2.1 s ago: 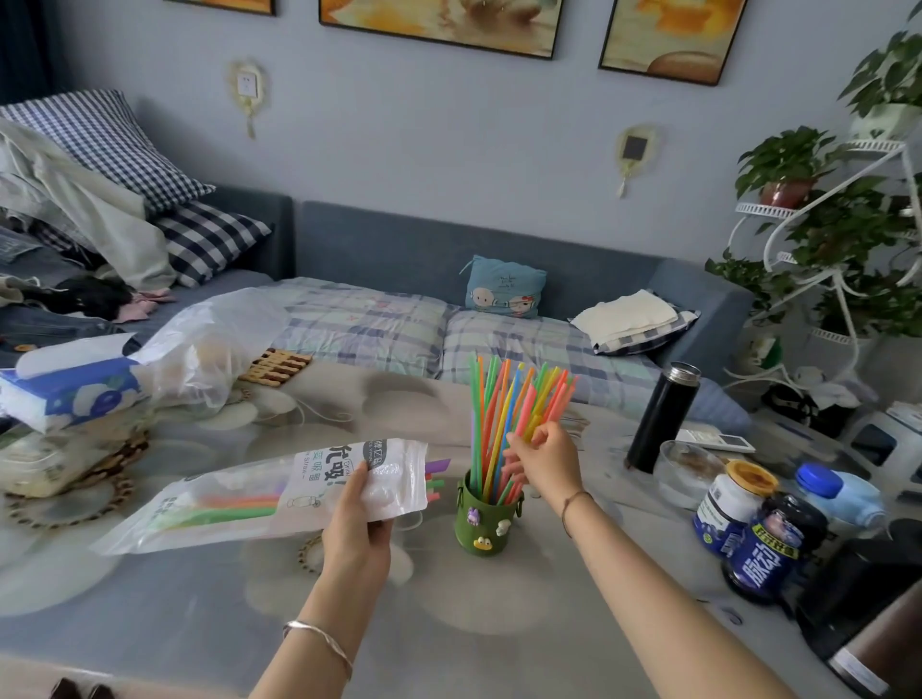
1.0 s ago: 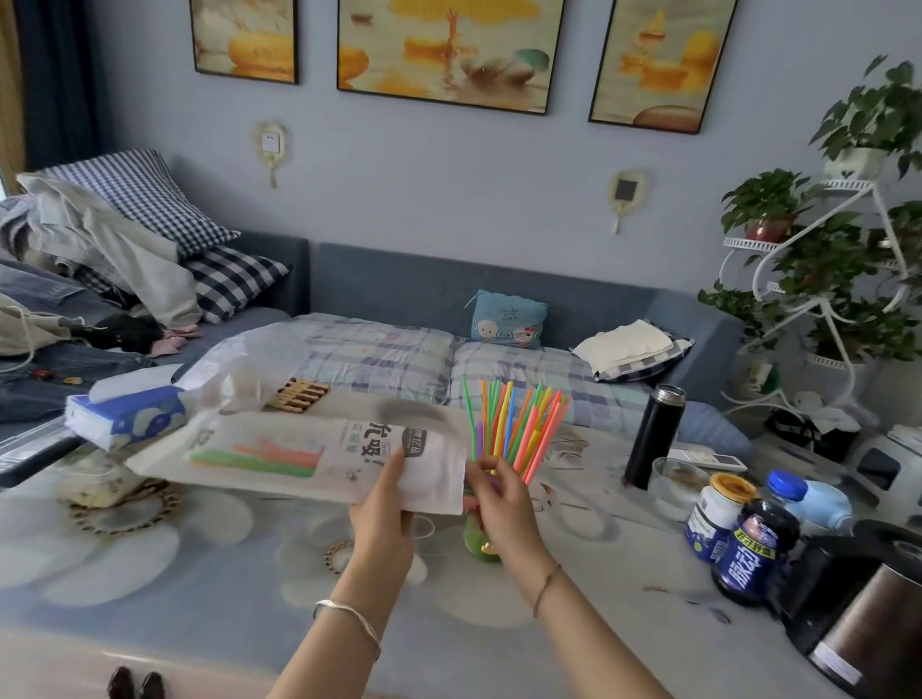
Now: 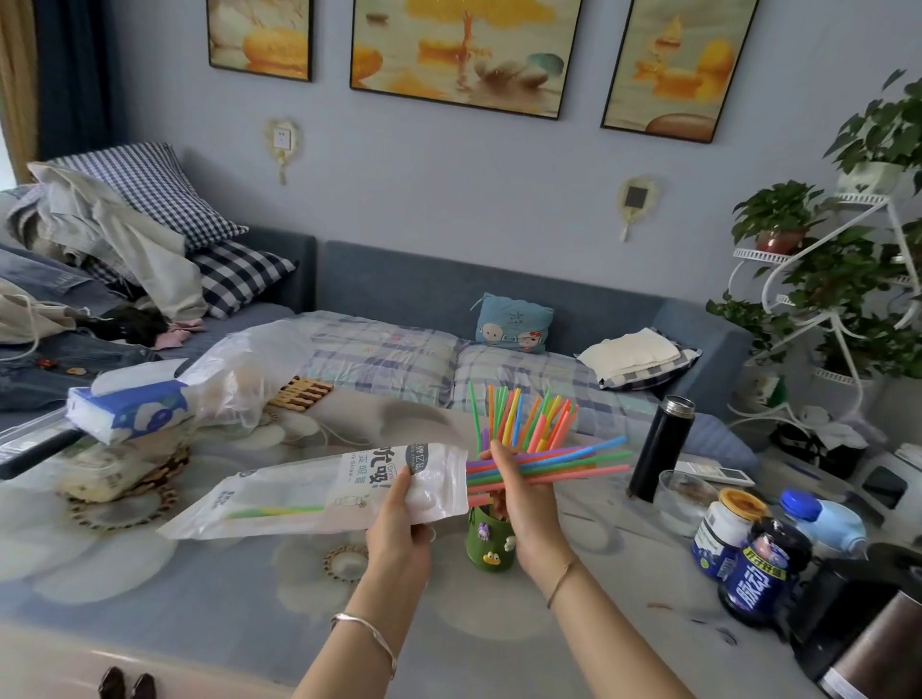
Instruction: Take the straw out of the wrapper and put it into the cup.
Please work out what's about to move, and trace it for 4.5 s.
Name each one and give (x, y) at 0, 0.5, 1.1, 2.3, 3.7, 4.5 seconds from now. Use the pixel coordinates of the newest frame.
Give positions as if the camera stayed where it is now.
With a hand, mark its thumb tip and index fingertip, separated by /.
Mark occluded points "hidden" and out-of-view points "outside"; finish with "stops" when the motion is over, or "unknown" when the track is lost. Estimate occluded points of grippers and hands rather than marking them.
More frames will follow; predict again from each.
white plastic straw wrapper: (323, 493) (308, 509) (306, 511) (307, 504) (322, 474) (314, 491)
bunch of blue, purple, green and pink straws: (504, 468) (594, 417) (536, 442) hidden hidden hidden
small bunch of green, yellow and pink straws: (334, 504) (331, 520) (332, 522) (334, 517) (488, 499) (582, 433)
left hand: (417, 466)/(415, 466) (399, 480)/(399, 484) (390, 482)/(392, 483) (396, 470)/(389, 478) (421, 459)/(417, 467) (400, 463)/(390, 471)
right hand: (494, 441)/(485, 454) (596, 388)/(581, 406) (513, 433)/(517, 457) (508, 471)/(503, 483) (486, 469)/(476, 484) (572, 413)/(564, 450)

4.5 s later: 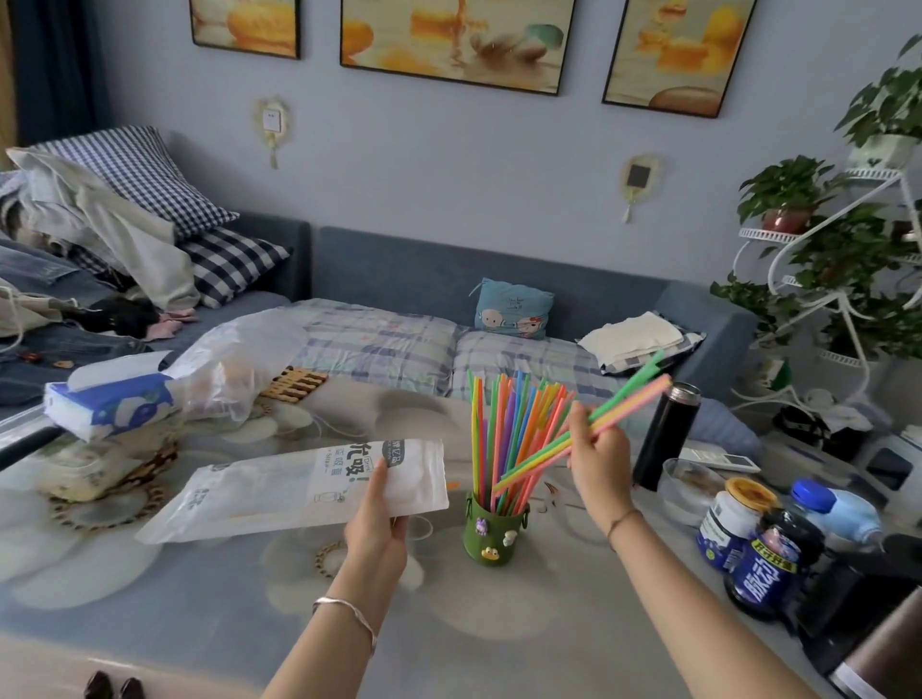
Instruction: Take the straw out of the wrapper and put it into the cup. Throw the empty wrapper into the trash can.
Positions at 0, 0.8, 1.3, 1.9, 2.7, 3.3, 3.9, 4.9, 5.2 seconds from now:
white plastic straw wrapper: (300, 490) (291, 485) (289, 483) (434, 365) (336, 503) (349, 548) (345, 556) stops
small bunch of green, yellow and pink straws: (583, 425) (523, 444) hidden hidden hidden hidden hidden hidden hidden
single orange straw: hidden (324, 502) (330, 503) (436, 458) (580, 432) (526, 461) hidden hidden hidden
left hand: (391, 459)/(382, 466) (380, 457)/(377, 458) (387, 461)/(376, 464) (470, 452)/(456, 432) (395, 497)/(387, 512) (405, 511)/(324, 557) (534, 446)/(488, 394) (447, 578)/(414, 524) (443, 605)/(399, 561)
right hand: (573, 404)/(564, 443) (491, 447)/(512, 470) (509, 456)/(499, 483) (457, 524)/(432, 534) (636, 377)/(618, 395) (514, 448)/(555, 431) (485, 484)/(506, 433) (507, 530)/(540, 515) (444, 609)/(454, 615)

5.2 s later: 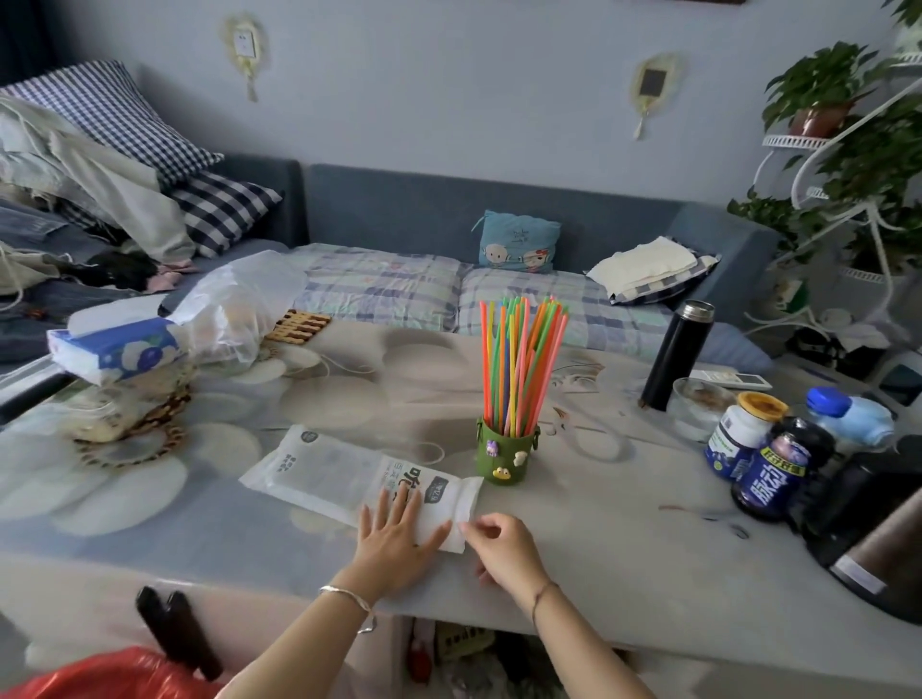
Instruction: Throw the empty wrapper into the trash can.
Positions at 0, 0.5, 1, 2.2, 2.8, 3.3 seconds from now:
white plastic straw wrapper: (364, 486) (400, 432) (392, 499) (344, 405) outside outside
left hand: (457, 518)/(413, 483) (417, 416)/(395, 372) (380, 404)/(381, 426) (280, 436)/(309, 448) outside outside
right hand: (459, 522)/(468, 527) (511, 425)/(522, 419) (427, 485)/(418, 481) (388, 445)/(393, 465) (137, 640)/(134, 634) outside

